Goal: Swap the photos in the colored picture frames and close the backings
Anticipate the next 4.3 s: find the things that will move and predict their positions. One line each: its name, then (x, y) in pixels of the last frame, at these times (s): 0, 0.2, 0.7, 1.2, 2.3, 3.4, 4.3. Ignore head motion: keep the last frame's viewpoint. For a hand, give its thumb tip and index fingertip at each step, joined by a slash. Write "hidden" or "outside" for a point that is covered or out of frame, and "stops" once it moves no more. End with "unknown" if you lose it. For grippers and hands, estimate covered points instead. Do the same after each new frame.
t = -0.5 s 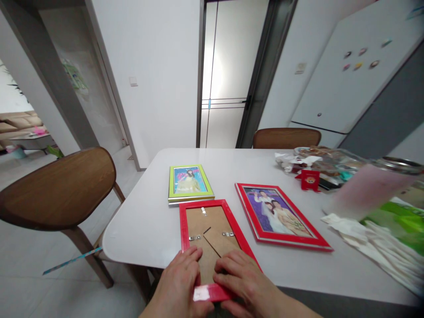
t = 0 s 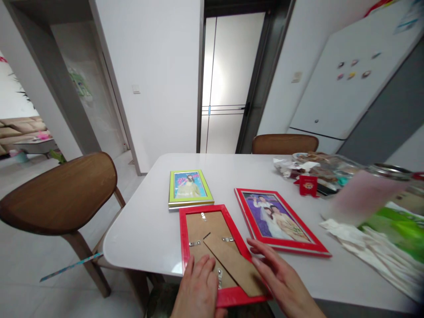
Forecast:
red picture frame: (213, 250) (223, 244) (270, 216) (278, 214) (274, 216) stops
green picture frame: (189, 187) (189, 187) (189, 187) (189, 187) (191, 199) (216, 261) (196, 239)
larger brown backing board with stand: hidden hidden hidden hidden hidden (217, 261) (196, 239)
photo of girl in yellow dress: (189, 186) (189, 186) (189, 186) (189, 186) (191, 198) hidden hidden
left hand: (224, 315)/(220, 281) (228, 304)/(220, 286) (259, 239)/(238, 209) (264, 238)/(261, 218) (179, 214)/(179, 214) (213, 307)/(221, 276) (178, 257)/(173, 229)
right hand: (257, 258)/(249, 240) (264, 250)/(249, 239) (287, 221)/(276, 211) (293, 211)/(287, 207) (194, 223)/(191, 218) unknown

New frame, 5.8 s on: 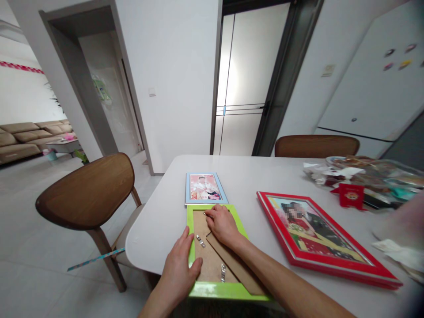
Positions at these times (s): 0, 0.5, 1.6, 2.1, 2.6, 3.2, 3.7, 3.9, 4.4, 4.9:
green picture frame: (217, 249) (217, 249) (234, 256) (222, 247) (233, 250) stops
larger brown backing board with stand: (217, 249) (217, 249) (211, 242) (165, 246) (161, 247) stops
photo of girl in yellow dress: hidden hidden hidden (222, 245) (230, 245) (191, 240) (195, 245) (195, 245) (197, 225) (239, 246)
left hand: (196, 260)/(194, 235) (196, 259)/(194, 234) (197, 241)/(196, 235) (150, 241)/(150, 240) (220, 266)/(210, 232) (172, 253)/(167, 231) (169, 262)/(171, 246) (176, 265)/(178, 246) (195, 260)/(202, 230) (213, 257)/(204, 233)
right hand: (208, 215)/(205, 215) (228, 278)/(219, 278) (222, 252)/(216, 235) (247, 240)/(242, 222) (253, 235)/(252, 211) (256, 235)/(252, 218) (255, 239)/(250, 224) (242, 236)/(239, 216) (211, 220)/(217, 198) unknown

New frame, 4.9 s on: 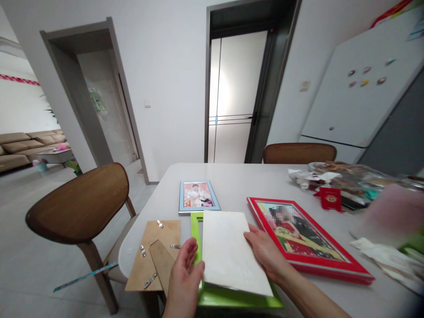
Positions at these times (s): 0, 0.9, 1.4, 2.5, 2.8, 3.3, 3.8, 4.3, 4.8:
larger brown backing board with stand: (156, 254) (157, 254) (165, 250) (223, 252) (223, 251) (221, 251) (221, 251) (221, 253) (222, 254)
photo of girl in yellow dress: (230, 251) (221, 251) (223, 252) hidden hidden hidden hidden hidden hidden
left hand: (205, 263)/(197, 239) (177, 303)/(181, 261) (153, 278)/(153, 255) (225, 315)/(216, 278) (221, 314)/(216, 282) (220, 314)/(217, 286) (219, 316)/(215, 289) (219, 316)/(215, 281) (219, 314)/(215, 278)

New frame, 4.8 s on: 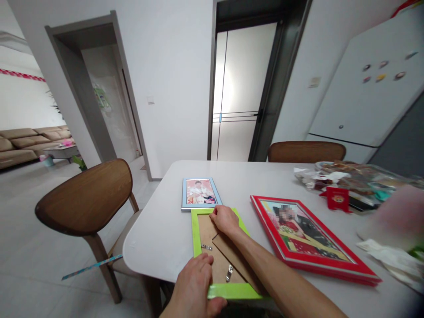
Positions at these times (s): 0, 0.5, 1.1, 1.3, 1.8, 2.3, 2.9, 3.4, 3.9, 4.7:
green picture frame: (225, 250) (222, 249) (226, 249) (233, 228) (287, 210) (298, 225) (304, 229) stops
light blue picture frame: (200, 193) (200, 193) (200, 193) (200, 193) (200, 193) (200, 193) (207, 209) (213, 224) (211, 240) (212, 240)
larger brown backing board with stand: (224, 250) (222, 247) (226, 249) (231, 225) hidden hidden hidden hidden hidden hidden
photo of girl in yellow dress: hidden hidden hidden hidden (287, 209) (298, 223) (304, 227) stops
pink portrait photo with cream paper back: (200, 192) (200, 192) (200, 192) (200, 192) (200, 192) (200, 192) (207, 207) (208, 220) hidden hidden
left hand: (219, 307)/(216, 273) (219, 307)/(216, 282) (229, 302)/(229, 278) (244, 276)/(235, 270) (284, 237)/(258, 204) (287, 252)/(274, 227) (227, 253)/(219, 227) (222, 261)/(216, 248) (193, 270)/(180, 245) (210, 283)/(207, 268)
right hand: (213, 214)/(213, 215) (232, 271)/(221, 276) (264, 247)/(257, 232) (257, 249)/(240, 240) (321, 220)/(313, 206) (338, 230)/(323, 219) (236, 235)/(232, 220) (240, 229)/(237, 212) (221, 258)/(209, 238) (215, 263)/(209, 262)

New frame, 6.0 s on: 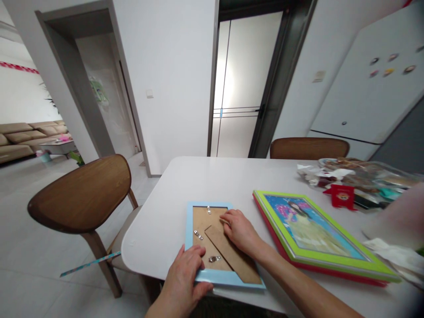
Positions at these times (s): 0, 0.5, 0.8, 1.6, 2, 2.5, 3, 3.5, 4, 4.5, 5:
light blue picture frame: (218, 241) (216, 233) (214, 232) (219, 233) (225, 236) (228, 236) (225, 239) stops
smaller brown backing board with stand: (217, 239) (213, 231) (213, 230) (164, 236) (157, 238) stops
pink portrait photo with cream paper back: hidden hidden hidden (217, 230) (222, 230) (188, 222) (187, 232) (187, 231) (211, 227) (224, 233) (223, 234)
left hand: (210, 285)/(209, 260) (208, 276)/(210, 255) (207, 273)/(209, 256) (148, 235)/(144, 229) (184, 242)/(179, 224) (175, 232)/(174, 218) (168, 249)/(168, 241) (191, 264)/(193, 237) (201, 231)/(200, 218) (209, 260)/(212, 240) (210, 260)/(219, 249)
right hand: (226, 222)/(220, 222) (214, 220)/(212, 216) (221, 238)/(217, 228) (241, 231)/(239, 217) (243, 225)/(242, 205) (247, 229)/(246, 212) (245, 233)/(243, 218) (202, 233)/(204, 211) (227, 221)/(229, 209) (240, 222)/(232, 208) (233, 222)/(227, 215)

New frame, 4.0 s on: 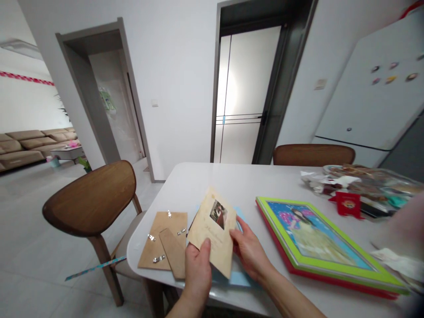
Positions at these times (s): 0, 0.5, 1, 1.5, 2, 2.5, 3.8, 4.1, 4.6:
light blue picture frame: (233, 247) (233, 247) (233, 247) (233, 247) (233, 247) (225, 242) stops
smaller brown backing board with stand: (165, 240) (165, 240) (165, 240) (167, 240) (180, 239) (226, 240) (220, 237) stops
pink portrait photo with cream paper back: (214, 231) (227, 238) (225, 239) (225, 239) (225, 239) hidden hidden hidden hidden
left hand: (204, 235)/(203, 223) (213, 265)/(215, 245) (213, 265)/(222, 254) (159, 282)/(161, 246) (172, 271)/(173, 244) (222, 276)/(220, 254) (222, 287)/(219, 267) (222, 287)/(219, 264) (221, 287)/(218, 270)
right hand: (229, 226)/(232, 214) (243, 228)/(234, 214) (236, 227)/(230, 221) (200, 247)/(197, 236) (200, 265)/(190, 239) (251, 267)/(239, 249) (232, 236)/(224, 234) (212, 244)/(207, 245) (230, 260)/(221, 267)

